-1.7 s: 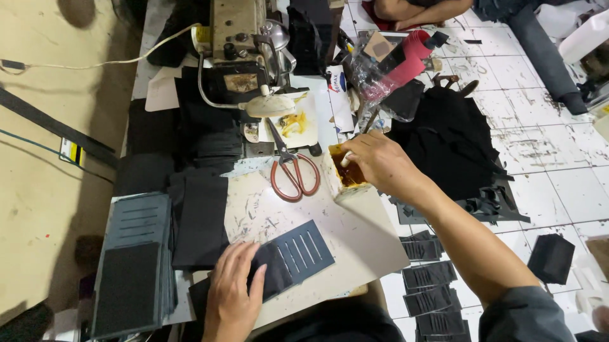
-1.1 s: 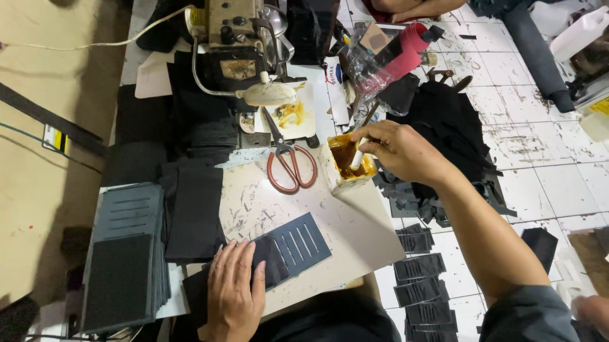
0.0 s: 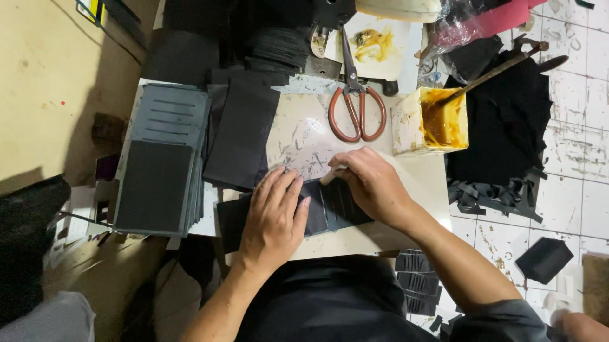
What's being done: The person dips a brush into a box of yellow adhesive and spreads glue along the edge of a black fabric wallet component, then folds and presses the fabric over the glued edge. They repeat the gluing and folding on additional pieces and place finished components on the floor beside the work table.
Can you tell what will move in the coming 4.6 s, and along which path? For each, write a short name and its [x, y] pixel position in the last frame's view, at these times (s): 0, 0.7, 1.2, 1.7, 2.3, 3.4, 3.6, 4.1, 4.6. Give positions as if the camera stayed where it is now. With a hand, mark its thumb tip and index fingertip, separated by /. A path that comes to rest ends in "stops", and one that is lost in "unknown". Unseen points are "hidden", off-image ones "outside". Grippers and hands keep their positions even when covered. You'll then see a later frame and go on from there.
small white glue applicator stick: [332, 175] [337, 214] [330, 178] [334, 218] [455, 156] [413, 247] [362, 181] [346, 172] [352, 222]
slotted blue-gray wallet panel with black lining: [304, 209] [301, 207] [301, 209] [300, 208] [298, 220] [320, 197] stops
left hand: [313, 196]/[304, 177] [313, 196]/[304, 177] [312, 196]/[304, 176] [312, 196]/[303, 175] [310, 209]/[305, 197] [282, 173]/[277, 142] [286, 172]/[284, 137] [287, 172]/[277, 130] [286, 172]/[276, 131]
right hand: [335, 170]/[332, 164] [343, 210]/[333, 206] [336, 175]/[330, 168] [345, 213]/[329, 208] [476, 159]/[479, 150] [436, 240]/[423, 234] [369, 177]/[363, 169] [352, 165]/[346, 157] [363, 216]/[346, 208]

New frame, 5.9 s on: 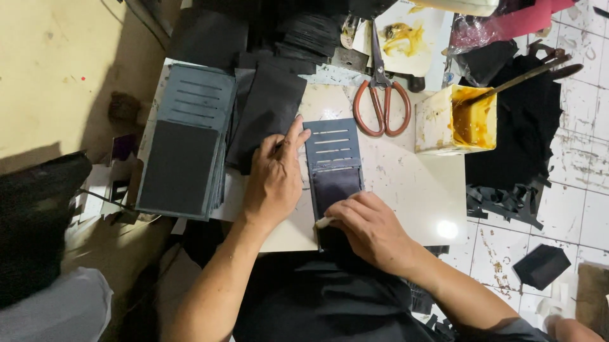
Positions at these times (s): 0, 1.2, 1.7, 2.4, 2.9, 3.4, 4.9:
small white glue applicator stick: [324, 222] [341, 92] [345, 101] stops
slotted blue-gray wallet panel with black lining: [337, 182] [334, 195] [333, 189] [345, 191] [341, 191] [339, 190] [336, 197]
left hand: [296, 154]/[304, 117] [316, 267]/[330, 249] [331, 269]/[341, 258] [333, 209]/[325, 211] [324, 191]/[316, 199] [322, 191]/[313, 197] [342, 216]/[335, 188]
right hand: [331, 217]/[324, 213] [344, 118]/[341, 107] [379, 165]/[380, 144] [371, 204]/[400, 157] [359, 184]/[382, 142] [357, 180]/[392, 132] [346, 177]/[376, 131]

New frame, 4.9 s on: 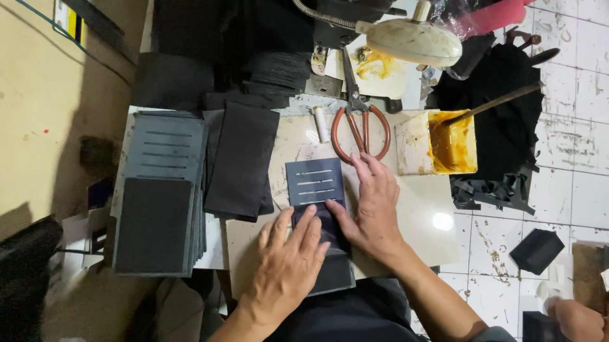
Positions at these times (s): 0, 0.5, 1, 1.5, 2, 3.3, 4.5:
small white glue applicator stick: [321, 124] [321, 124] [321, 124] [321, 124] [321, 124] [362, 158] [453, 152]
slotted blue-gray wallet panel with black lining: [320, 225] [322, 234] [321, 235] [317, 231] [322, 237] [297, 260] [302, 235]
left hand: [327, 244]/[318, 216] [286, 222]/[299, 203] [297, 235]/[309, 209] outside/[359, 320] [304, 305]/[292, 290] [252, 276]/[269, 240] [278, 228]/[272, 208]
right hand: [329, 201]/[354, 155] [299, 214]/[309, 175] [332, 214]/[353, 170] [332, 197]/[332, 153] [273, 258]/[267, 199] [368, 174]/[361, 159] [467, 149]/[459, 140]

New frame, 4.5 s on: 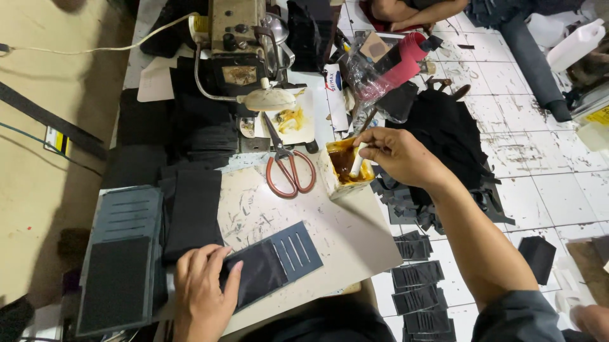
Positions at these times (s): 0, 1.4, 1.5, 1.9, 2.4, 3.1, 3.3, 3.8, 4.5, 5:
small white glue applicator stick: [359, 160] [271, 227] [271, 229] [277, 253] [271, 232] [269, 232] [279, 266] [264, 236] [282, 278] [357, 154]
slotted blue-gray wallet panel with black lining: [262, 268] [257, 262] [256, 262] [254, 263] [256, 264] [256, 264] [254, 263] [255, 264] [257, 262] [252, 277]
left hand: [237, 266]/[229, 250] [259, 256]/[248, 236] [258, 256]/[247, 236] [258, 256]/[245, 237] [257, 256]/[246, 237] [258, 256]/[246, 238] [258, 255]/[247, 236] [257, 255]/[245, 236] [260, 255]/[246, 238] [250, 269]/[242, 251]
right hand: [363, 154]/[355, 149] [276, 222]/[268, 213] [277, 224]/[268, 216] [282, 248]/[273, 246] [278, 227]/[266, 223] [276, 227]/[262, 225] [289, 258]/[273, 259] [269, 232]/[258, 231] [284, 271]/[276, 272] [367, 156]/[359, 142]

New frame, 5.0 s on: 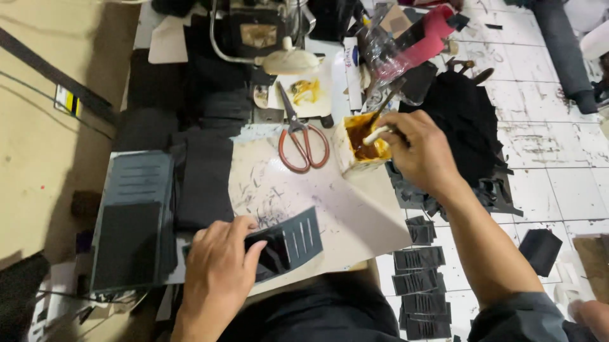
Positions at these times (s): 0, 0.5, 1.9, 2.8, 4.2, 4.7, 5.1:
small white glue applicator stick: [377, 135] [367, 140] [310, 226] [256, 216] [262, 138] [269, 143] [269, 143]
slotted blue-gray wallet panel with black lining: [262, 253] [234, 236] [278, 227] [279, 228] [285, 226] stops
left hand: [260, 244]/[253, 226] [225, 233]/[215, 227] [250, 219]/[239, 192] [240, 221]/[235, 187] [235, 220]/[235, 194] [239, 230]/[224, 215] [221, 199]/[210, 180]
right hand: [388, 138]/[381, 123] [375, 136]/[368, 127] [315, 220]/[304, 216] [259, 213]/[253, 210] [264, 153]/[261, 151] [287, 176]/[281, 164] [314, 192]/[304, 189]

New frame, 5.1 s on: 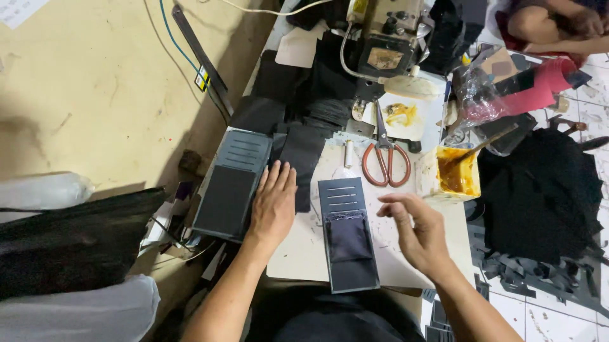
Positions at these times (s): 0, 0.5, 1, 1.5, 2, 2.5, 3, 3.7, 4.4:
slotted blue-gray wallet panel with black lining: [348, 235] [348, 235] [348, 235] [348, 223] [347, 220] [346, 220] [347, 222] [350, 234] [344, 233]
black fabric lining strip: [296, 168] [363, 259] [360, 265] [354, 244] [352, 238] [352, 238] [354, 242] [355, 252] [354, 249]
left hand: [296, 189]/[291, 171] [349, 298]/[341, 271] [340, 244]/[335, 253] [337, 227]/[326, 234] [336, 227]/[324, 235] [334, 229]/[322, 237] [338, 245]/[332, 223] [317, 231]/[329, 214] [380, 277]/[351, 219]
right hand: [390, 205]/[378, 201] [363, 239]/[360, 229] [374, 241]/[385, 210] [366, 220]/[379, 186] [364, 219]/[378, 185] [363, 217]/[388, 179] [357, 208]/[381, 169] [341, 266]/[348, 207] [361, 214]/[351, 167]

